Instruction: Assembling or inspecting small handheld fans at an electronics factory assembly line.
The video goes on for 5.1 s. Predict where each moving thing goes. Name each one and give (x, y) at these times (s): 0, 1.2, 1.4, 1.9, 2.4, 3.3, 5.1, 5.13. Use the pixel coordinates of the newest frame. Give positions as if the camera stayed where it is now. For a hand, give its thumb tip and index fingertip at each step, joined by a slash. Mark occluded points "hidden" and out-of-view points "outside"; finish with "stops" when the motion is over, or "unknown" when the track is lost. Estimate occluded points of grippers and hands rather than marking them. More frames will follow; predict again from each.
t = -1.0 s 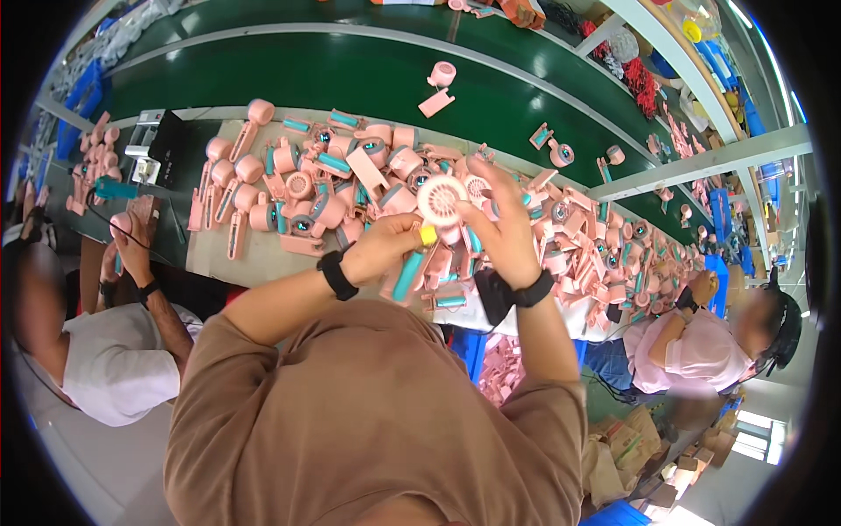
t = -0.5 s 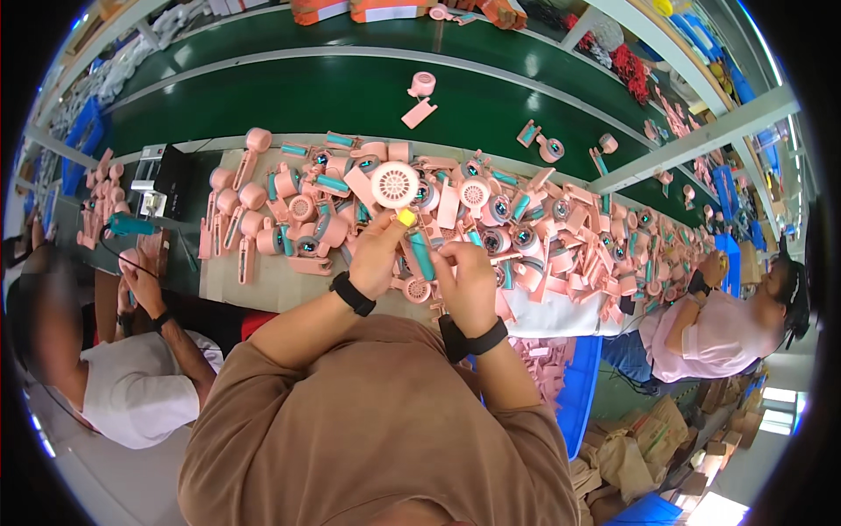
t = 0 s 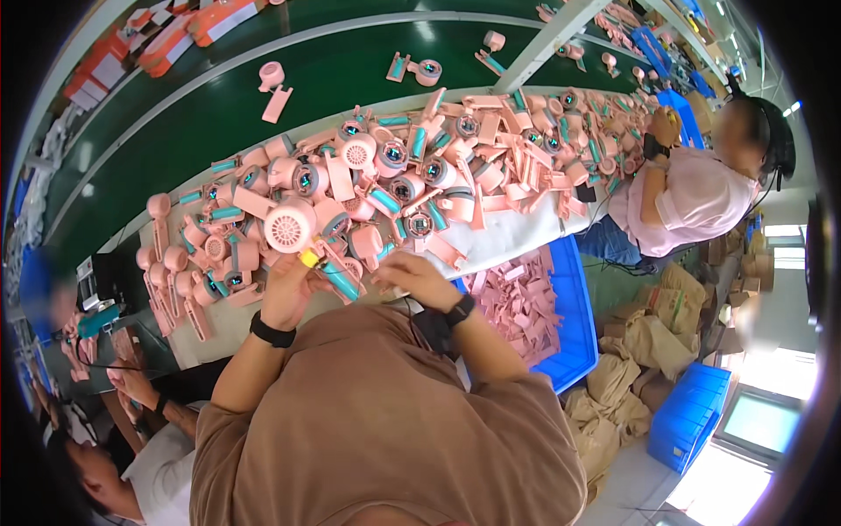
pink handheld fan with teal battery: (309, 247) (324, 249) (329, 248) (322, 247) (301, 241) (247, 246) (194, 200) (196, 207)
pink plastic handle cover: (444, 251) (471, 260) (466, 249) (456, 250) (405, 238) (282, 255) hidden hidden
left hand: (309, 250)/(321, 238) (323, 252)/(336, 245) (324, 251)/(336, 244) (320, 250)/(336, 243) (299, 245)/(312, 233) (258, 252)/(261, 239) (186, 216)/(204, 195) (185, 218)/(203, 197)
right hand: (385, 272)/(388, 271) (476, 263)/(491, 255) (474, 252)/(490, 245) (463, 259)/(466, 238) (411, 250)/(413, 219) (318, 263)/(308, 239) (207, 198)/(183, 201) (217, 211)/(187, 217)

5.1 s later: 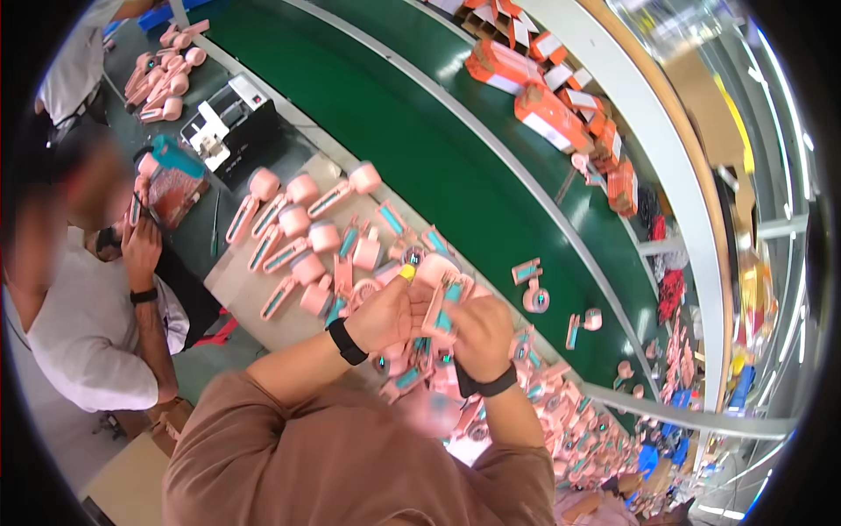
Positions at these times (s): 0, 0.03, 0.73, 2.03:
pink handheld fan with teal battery: (442, 296) (441, 308) (434, 441) (481, 451)
left hand: (413, 280)/(444, 294) (416, 287)/(446, 299) (451, 435)/(455, 449) (443, 452)/(446, 440)
right hand: (454, 317)/(448, 300) (452, 340)/(441, 324) (437, 448)/(462, 401) (504, 450)/(510, 459)

